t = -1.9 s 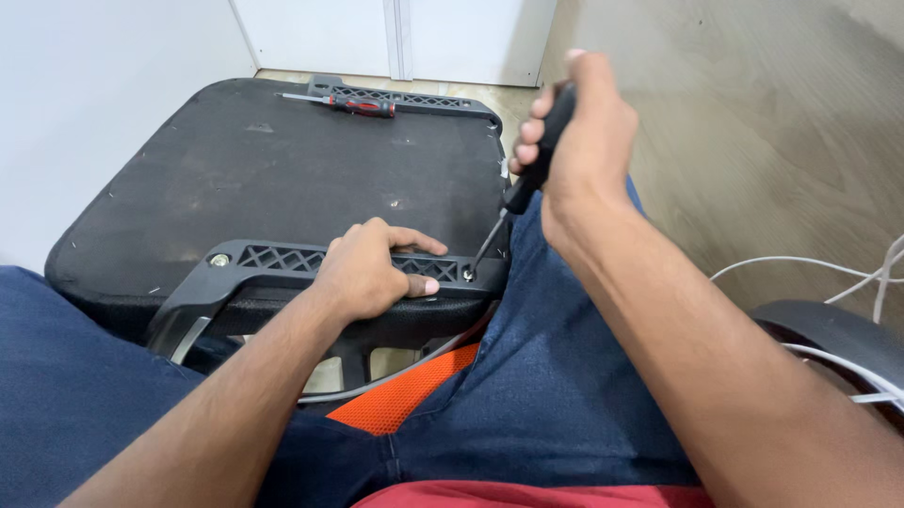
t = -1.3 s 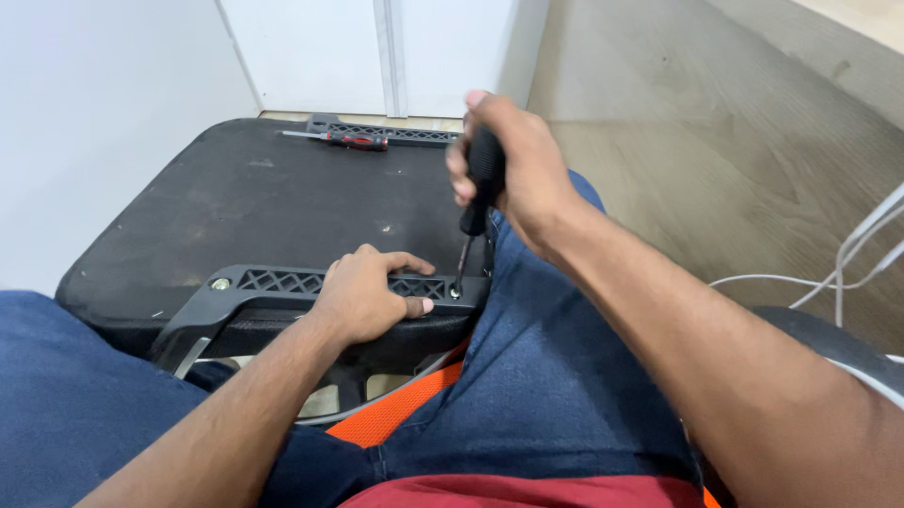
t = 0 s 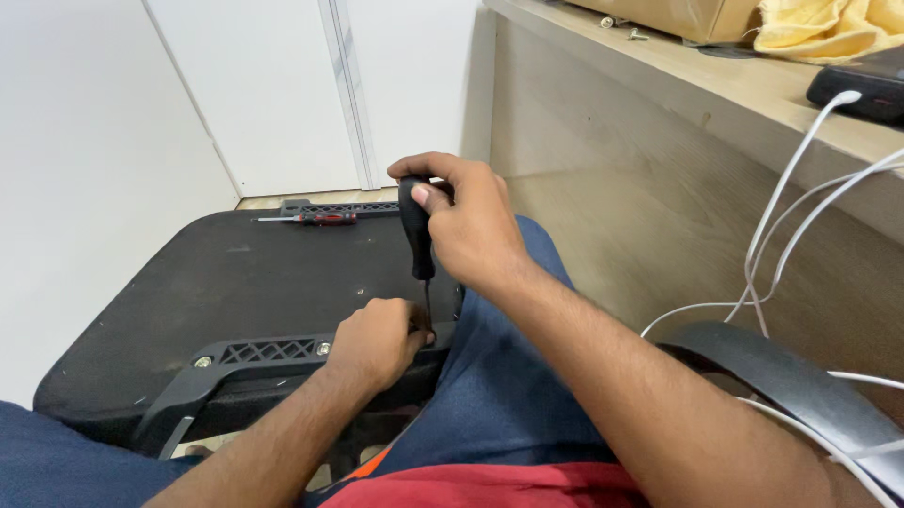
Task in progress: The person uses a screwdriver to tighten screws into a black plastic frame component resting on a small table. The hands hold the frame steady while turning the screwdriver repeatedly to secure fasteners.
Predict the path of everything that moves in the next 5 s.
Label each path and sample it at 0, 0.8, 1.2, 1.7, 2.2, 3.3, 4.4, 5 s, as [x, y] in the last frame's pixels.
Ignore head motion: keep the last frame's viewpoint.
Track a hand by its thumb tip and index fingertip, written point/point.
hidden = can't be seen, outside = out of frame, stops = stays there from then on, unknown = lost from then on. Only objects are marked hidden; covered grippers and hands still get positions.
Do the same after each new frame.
black-handled screwdriver: [420, 247] [429, 246] [426, 247] [446, 245] [438, 251] stops
left hand: [429, 338]/[424, 332] [435, 335]/[431, 327] [436, 335]/[428, 326] [438, 337]/[434, 331] [436, 358]/[429, 326] [437, 359]/[433, 323] [439, 359]/[429, 310] [438, 358]/[426, 321]
right hand: [417, 191]/[398, 174] [413, 187]/[402, 156] [408, 194]/[399, 156] [437, 197]/[431, 167] [417, 200]/[418, 174] [423, 199]/[424, 174] [420, 202]/[421, 174] [425, 207]/[424, 173]

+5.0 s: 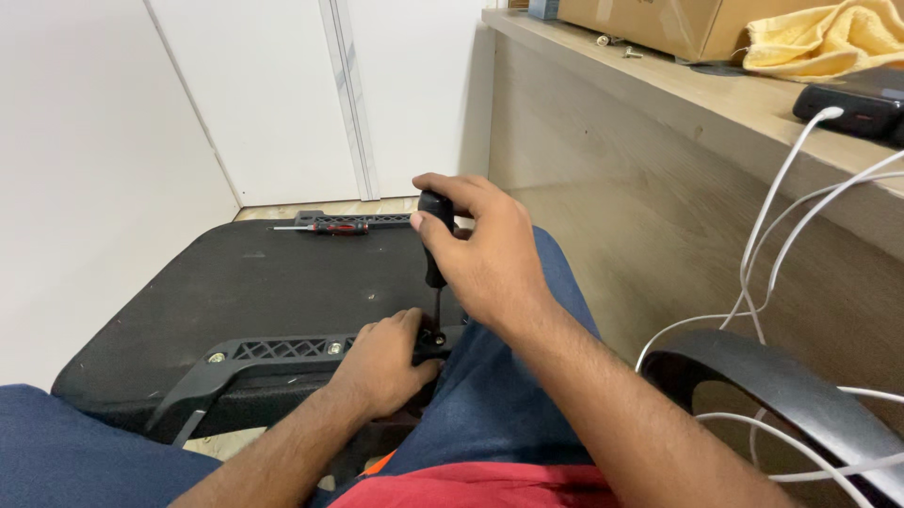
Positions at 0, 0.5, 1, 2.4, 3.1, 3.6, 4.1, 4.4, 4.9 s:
black-handled screwdriver: [435, 262] [436, 262] [437, 264] [446, 263] [473, 259] [473, 246] [476, 254] [476, 254] [465, 254]
right hand: [422, 220]/[420, 187] [426, 223]/[420, 182] [433, 229]/[421, 195] [436, 223]/[434, 194] [481, 227]/[487, 187] [473, 212]/[494, 168] [457, 216]/[500, 186] [454, 213]/[502, 185] [439, 208]/[494, 181]

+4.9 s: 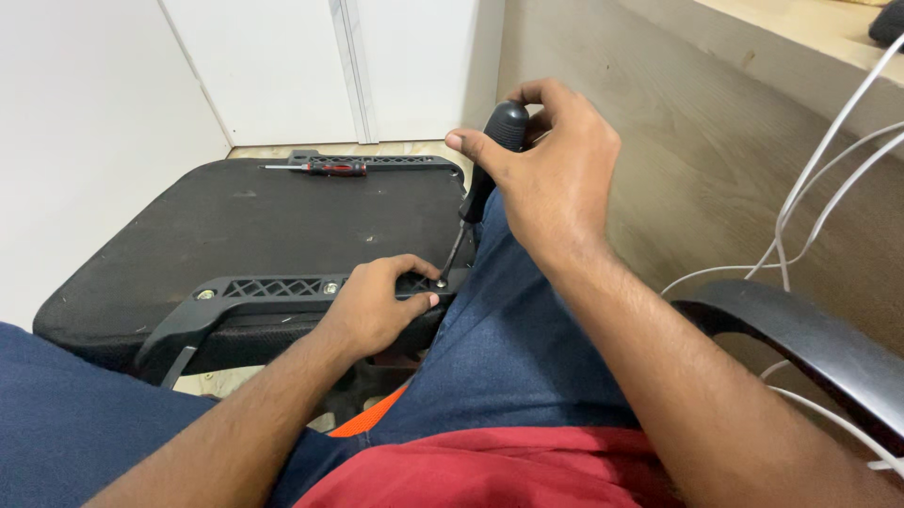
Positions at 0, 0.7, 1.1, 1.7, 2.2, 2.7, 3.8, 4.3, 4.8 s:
black-handled screwdriver: [479, 190] [471, 187] [479, 185] [481, 188] [474, 187] [469, 186] [446, 192] [460, 190] [468, 194]
left hand: [433, 300]/[432, 277] [434, 302]/[428, 275] [433, 302]/[434, 276] [435, 301]/[439, 274] [435, 301]/[436, 277] [436, 302]/[433, 278] [435, 317]/[433, 284] stops
right hand: [452, 136]/[515, 108] [445, 133]/[504, 102] [456, 130]/[514, 102] [460, 132]/[514, 106] [446, 133]/[506, 103] [439, 133]/[496, 104] [427, 150]/[438, 89] [465, 132]/[460, 82] [463, 132]/[471, 99]

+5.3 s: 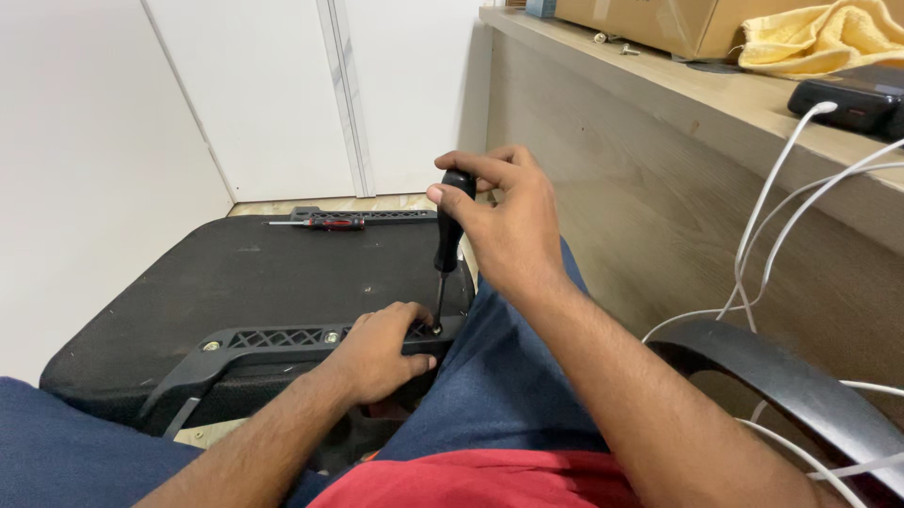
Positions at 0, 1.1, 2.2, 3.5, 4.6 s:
left hand: [430, 365]/[425, 325] [429, 367]/[424, 324] [435, 359]/[426, 321] [433, 363]/[424, 321] [419, 348]/[410, 309]
right hand: [440, 196]/[443, 170] [415, 198]/[425, 168] [438, 194]/[433, 157] [463, 191]/[449, 151] [461, 194]/[437, 156]

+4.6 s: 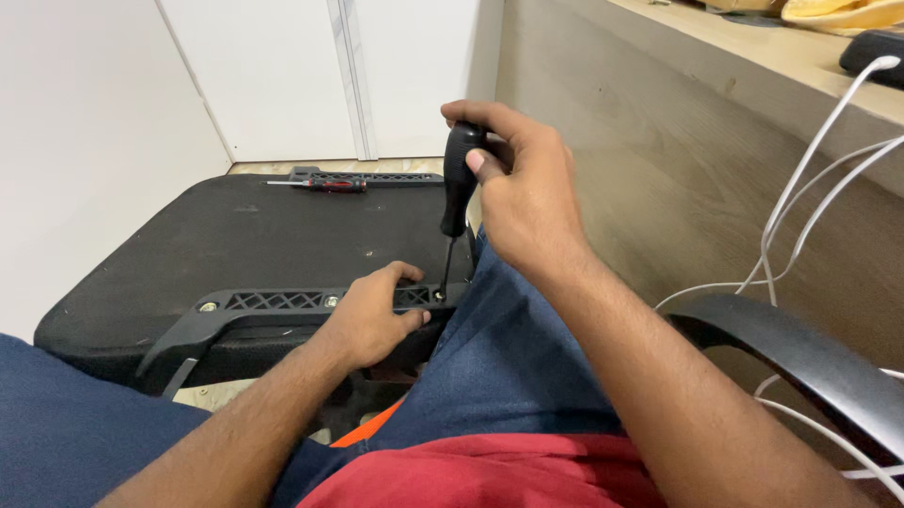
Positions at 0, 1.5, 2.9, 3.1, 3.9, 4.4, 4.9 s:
left hand: [423, 317]/[414, 277] [436, 338]/[426, 288] [436, 340]/[435, 298] [432, 336]/[435, 298] [433, 333]/[430, 291] stops
right hand: [472, 153]/[448, 110] [433, 152]/[440, 122] [450, 151]/[441, 105] [442, 163]/[445, 115] [460, 164]/[442, 112] [456, 171]/[442, 120] [447, 159]/[453, 125]

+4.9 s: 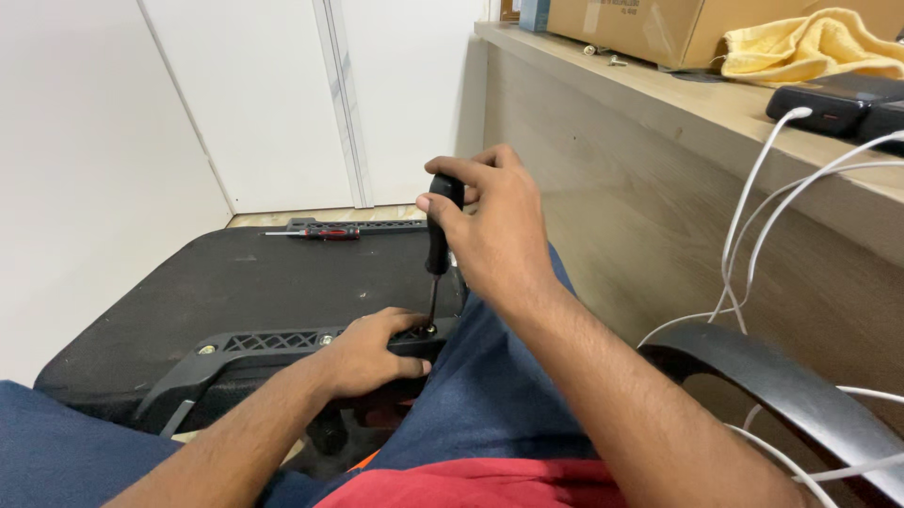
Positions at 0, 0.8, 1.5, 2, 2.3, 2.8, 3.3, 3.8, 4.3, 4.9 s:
left hand: [424, 371]/[422, 321] [423, 375]/[419, 322] [428, 375]/[424, 324] [432, 372]/[426, 325] [438, 339]/[432, 327] [420, 322]/[417, 322] [430, 327]/[417, 326] [433, 330]/[415, 329] [427, 327]/[419, 327] [424, 348]/[416, 316]
right hand: [430, 204]/[435, 174] [428, 198]/[439, 156] [430, 197]/[428, 167] [409, 204]/[407, 171] [420, 205]/[413, 164] [424, 203]/[417, 164] [421, 203]/[419, 164] [405, 205]/[418, 167] [426, 191]/[421, 152] [414, 198]/[422, 154]

